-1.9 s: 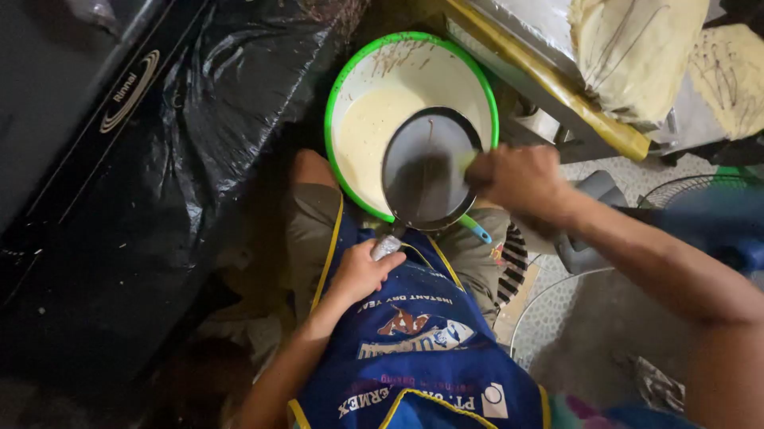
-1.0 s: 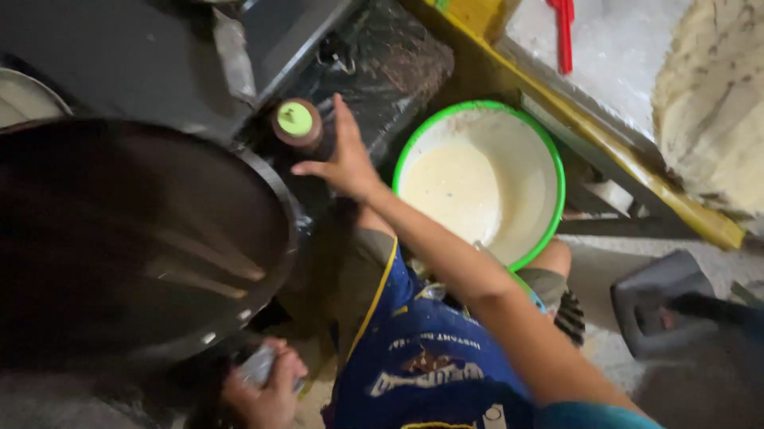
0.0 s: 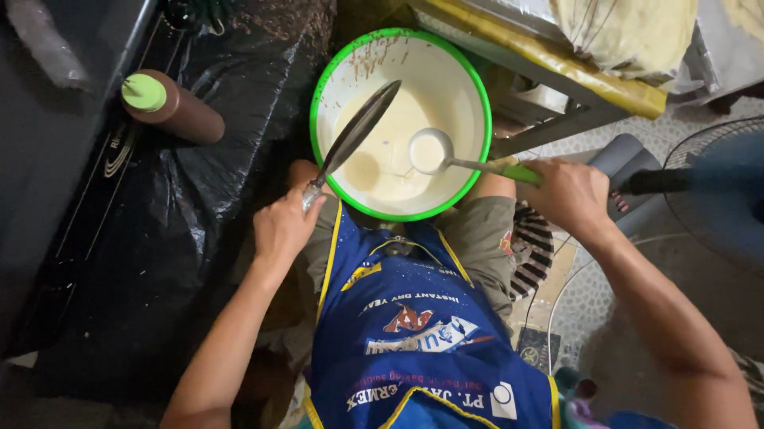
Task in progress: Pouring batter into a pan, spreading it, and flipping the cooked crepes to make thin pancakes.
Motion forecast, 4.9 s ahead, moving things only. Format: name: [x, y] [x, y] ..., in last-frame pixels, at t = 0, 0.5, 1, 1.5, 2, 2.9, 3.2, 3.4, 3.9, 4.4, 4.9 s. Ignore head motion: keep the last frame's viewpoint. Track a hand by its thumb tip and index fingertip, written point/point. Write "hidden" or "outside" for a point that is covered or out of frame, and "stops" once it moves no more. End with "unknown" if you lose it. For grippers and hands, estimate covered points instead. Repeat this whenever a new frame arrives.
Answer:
dark frying pan with taped handle: [361, 126] [349, 108] [350, 106] [395, 129] [418, 129] [392, 113] [411, 113] [425, 123] [433, 123] [409, 122] [441, 136]
ladle with green handle: [468, 163] [427, 130] [425, 113] [437, 124] [479, 108] [468, 134] [454, 145] [471, 103] [470, 101] [476, 172] [450, 195]
left hand: [324, 200]/[299, 202] [330, 172]/[331, 194] [352, 200]/[364, 215] [367, 180]/[368, 205] [387, 225]/[386, 235] [366, 197]/[357, 212] [378, 199]/[374, 216] [384, 207]/[381, 222] [387, 209]/[384, 225] [342, 212]/[314, 214] [336, 204]/[322, 188]
right hand: [520, 187]/[526, 170] [494, 173]/[485, 147] [496, 165]/[486, 138] [487, 183]/[489, 153] [522, 181]/[525, 151] [516, 194]/[524, 167] [510, 205]/[509, 179] [518, 170]/[516, 146] [512, 167]/[513, 144] [507, 205]/[505, 199] [463, 216]/[460, 215]

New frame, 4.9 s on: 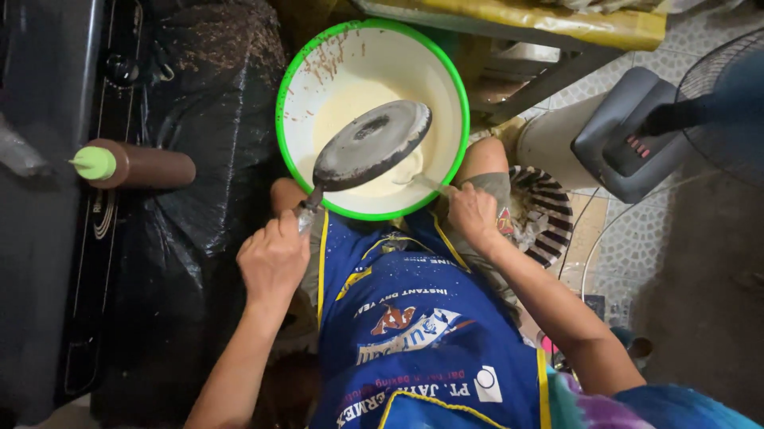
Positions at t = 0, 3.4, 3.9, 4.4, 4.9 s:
dark frying pan with taped handle: [371, 145] hidden outside stops
dark frying pan with taped handle: hidden hidden outside [58, 302] [302, 175]
chocolate squeeze bottle with green cap: [136, 167] [136, 167] [136, 167] [136, 166] [391, 155]
ladle with green handle: [432, 185] [450, 191] stops
left hand: [302, 225]/[286, 212] [348, 219]/[337, 214] [340, 147]/[288, 110] [216, 353]/[220, 350] [332, 268]/[332, 294]
right hand: [454, 202]/[452, 201] outside [341, 78]/[334, 122] [136, 207]/[116, 145] [361, 196]/[375, 145]

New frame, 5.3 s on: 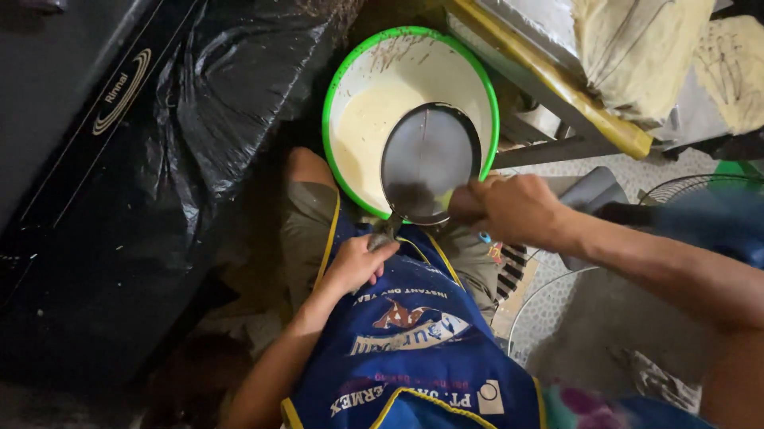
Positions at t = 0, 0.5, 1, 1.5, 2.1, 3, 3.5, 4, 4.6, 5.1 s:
dark frying pan with taped handle: [431, 163] [371, 121] [18, 173] [342, 119] [334, 130] [396, 100] [386, 101] [433, 107] [445, 140] [418, 127]
chocolate squeeze bottle with green cap: [495, 210] [489, 110] [211, 65] stops
ladle with green handle: [455, 216] [455, 216] [455, 216] [452, 187] [442, 167] [484, 138] [479, 105] [478, 138] [524, 137] [488, 178]
left hand: [395, 246]/[387, 258] [354, 237]/[348, 260] [228, 311]/[242, 318] [336, 247]/[332, 266] [326, 243]/[314, 261] [363, 160]/[359, 189] [363, 199]/[370, 221] [396, 173]/[394, 200] [397, 222]/[386, 234] [364, 200]/[336, 198]
right hand: [477, 231]/[483, 194] [467, 106]/[496, 73] [213, 127]/[243, 43] [479, 194]/[480, 186] [468, 181]/[462, 172] [542, 187]/[526, 157] [539, 178]/[533, 137] [531, 197]/[523, 165] [554, 205]/[562, 176] [516, 216]/[517, 214]

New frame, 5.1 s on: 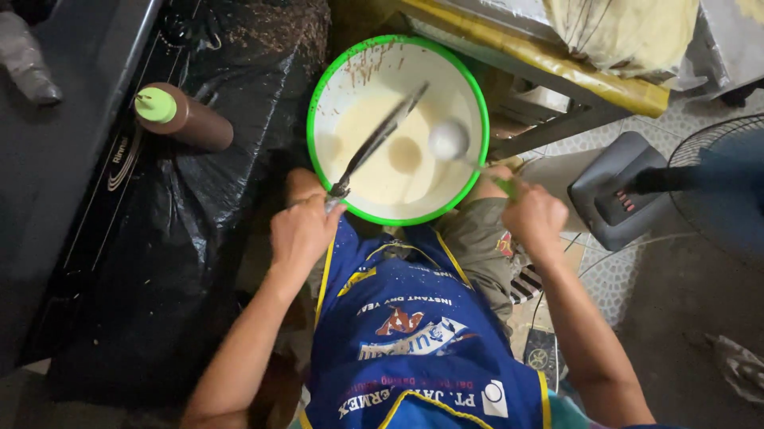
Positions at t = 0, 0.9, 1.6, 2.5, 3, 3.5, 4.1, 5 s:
dark frying pan with taped handle: [384, 131] [341, 138] outside hidden hidden hidden outside outside
green frying pan with black handle: hidden outside outside outside outside outside [82, 191] [384, 161]
chocolate squeeze bottle with green cap: [185, 119] [185, 119] [185, 119] [185, 119] [185, 119] [185, 119] [185, 119] [446, 178]
ladle with green handle: [476, 167] [458, 202] stops
left hand: [344, 209]/[320, 212] [359, 202]/[358, 220] [200, 318]/[209, 328] outside unknown
right hand: [512, 201]/[515, 199] [424, 199]/[442, 185] outside [520, 83]/[484, 75] outside outside [268, 194]/[282, 207] [427, 201]/[426, 154]

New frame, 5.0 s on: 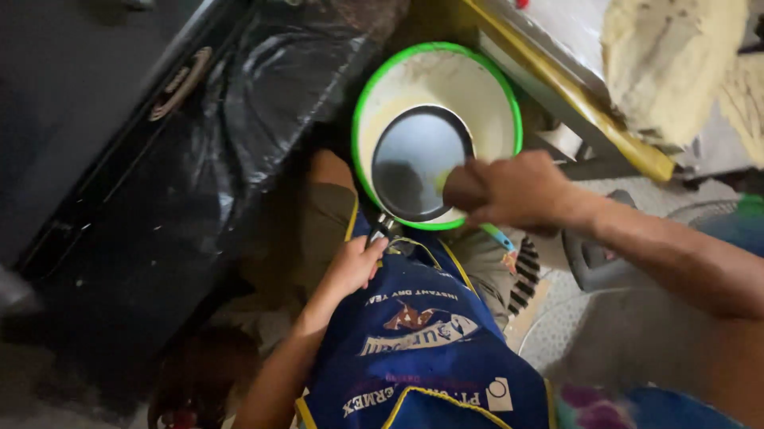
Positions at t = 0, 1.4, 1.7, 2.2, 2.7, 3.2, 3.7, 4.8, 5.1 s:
green frying pan with black handle: [423, 163] [2, 155] [349, 128] [403, 134] [421, 130] [404, 117] [442, 121] [465, 152] [452, 147]
chocolate squeeze bottle with green cap: [495, 194] [232, 82] [237, 91] stops
ladle with green handle: [494, 234] [494, 234] [462, 208] [510, 188] [499, 173] [499, 130] [488, 171] [523, 154] [512, 149]
left hand: [385, 243]/[379, 263] [214, 306]/[238, 321] [328, 258]/[329, 281] [363, 197]/[340, 211] [379, 185]/[372, 206] [374, 178]/[372, 200] [411, 190]/[410, 211] [415, 221]/[408, 239] [405, 214]/[397, 233]
right hand: [471, 211]/[474, 167] [228, 116]/[242, 55] [453, 218]/[457, 212] [543, 211]/[540, 210] [544, 220]/[545, 193] [538, 190]/[542, 160] [532, 220]/[536, 197] [560, 226]/[567, 200] [552, 217]/[562, 190]

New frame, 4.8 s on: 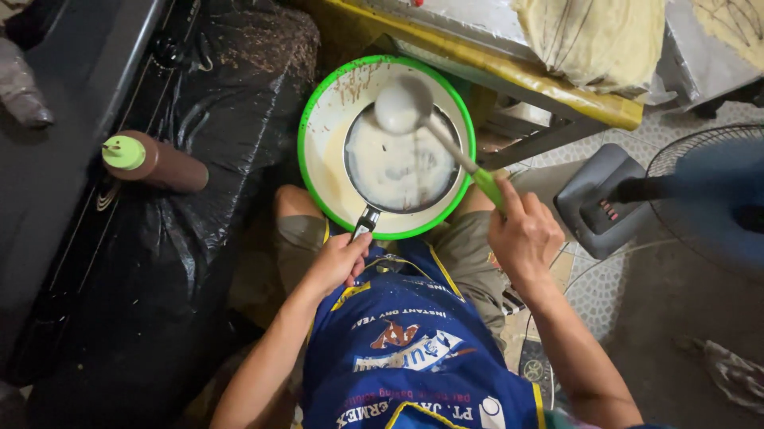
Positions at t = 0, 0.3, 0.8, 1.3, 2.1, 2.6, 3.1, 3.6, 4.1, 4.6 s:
dark frying pan with taped handle: [18, 81] [18, 81] [18, 81] [18, 81] outside outside outside outside [122, 80] [94, 258]
green frying pan with black handle: [402, 156] [391, 155] [387, 155] [351, 133] outside outside outside outside stops
chocolate squeeze bottle with green cap: [155, 163] [155, 163] [155, 163] [155, 163] [155, 163] [155, 163] [155, 163] [155, 163] [185, 148] [216, 131]
ladle with green handle: [449, 145] [439, 143] [436, 207] [426, 215] [451, 222] stops
left hand: [367, 235]/[366, 255] [357, 231]/[356, 251] [324, 222]/[307, 236] [330, 213]/[324, 228] [182, 57]/[218, 92] [83, 18]/[96, 21] [47, 26]/[84, 50] [324, 175]/[346, 179] [315, 207]/[299, 194] [218, 343]/[229, 353]
right hand: [502, 207]/[497, 181] [493, 200]/[491, 171] [463, 229]/[455, 215] [434, 227]/[440, 202] outside [455, 48]/[445, 62] outside outside [295, 177]/[292, 208] [195, 144]/[207, 104]

